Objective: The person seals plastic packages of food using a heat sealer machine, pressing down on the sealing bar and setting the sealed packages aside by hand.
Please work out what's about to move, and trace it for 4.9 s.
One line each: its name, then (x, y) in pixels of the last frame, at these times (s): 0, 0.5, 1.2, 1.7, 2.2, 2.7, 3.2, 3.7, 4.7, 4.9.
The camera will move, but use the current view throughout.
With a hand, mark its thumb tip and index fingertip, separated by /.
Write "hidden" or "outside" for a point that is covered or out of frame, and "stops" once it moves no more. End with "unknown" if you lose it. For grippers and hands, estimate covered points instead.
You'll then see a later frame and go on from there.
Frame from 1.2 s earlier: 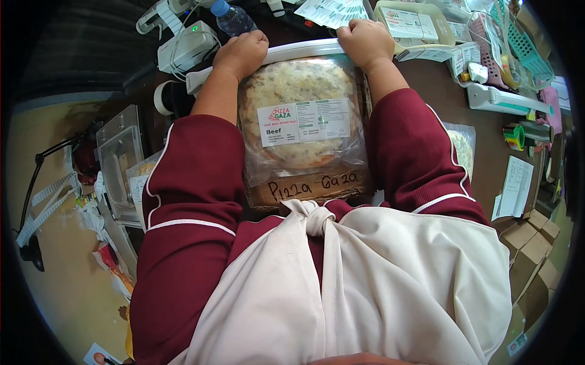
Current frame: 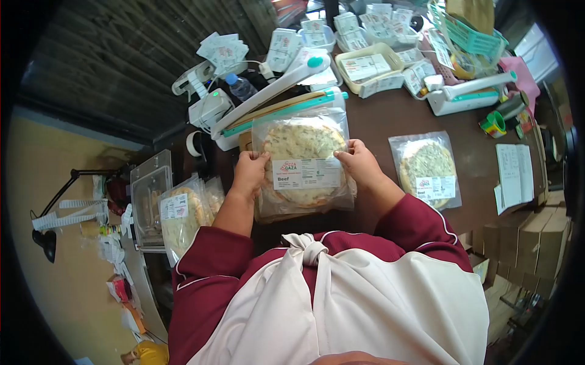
bagged beef pizza: (303, 160) (421, 174) (429, 170) (432, 165) stops
bagged beef pizza: (186, 217) (186, 217) (185, 224) (183, 226) (187, 225) (232, 199) (299, 180) (295, 159) (292, 149) (292, 149)
left hand: (266, 153)/(260, 155) (380, 187)/(371, 169) (211, 263)/(216, 260) (201, 258)/(208, 248) (191, 241)/(192, 239) (155, 200)/(159, 199) (254, 159)/(240, 148) (272, 148)/(255, 133) (260, 100)/(259, 102) (260, 100)/(260, 102)
right hand: (335, 152)/(340, 146) (438, 171)/(450, 151) (408, 167)/(415, 153) (357, 186)/(358, 168) (309, 193)/(307, 178) (276, 195)/(270, 178) (304, 153)/(312, 127) (278, 165)/(274, 136) (286, 108)/(290, 106) (312, 80)/(318, 80)

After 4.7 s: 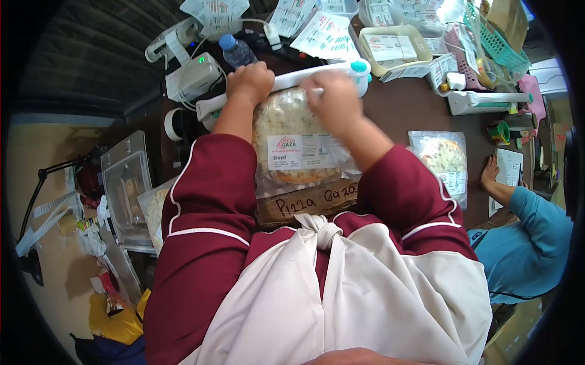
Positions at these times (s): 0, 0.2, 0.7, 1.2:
right hand: (305, 89)/(310, 87) (337, 55)/(343, 56) (339, 56)/(340, 58) (342, 57)/(345, 62)

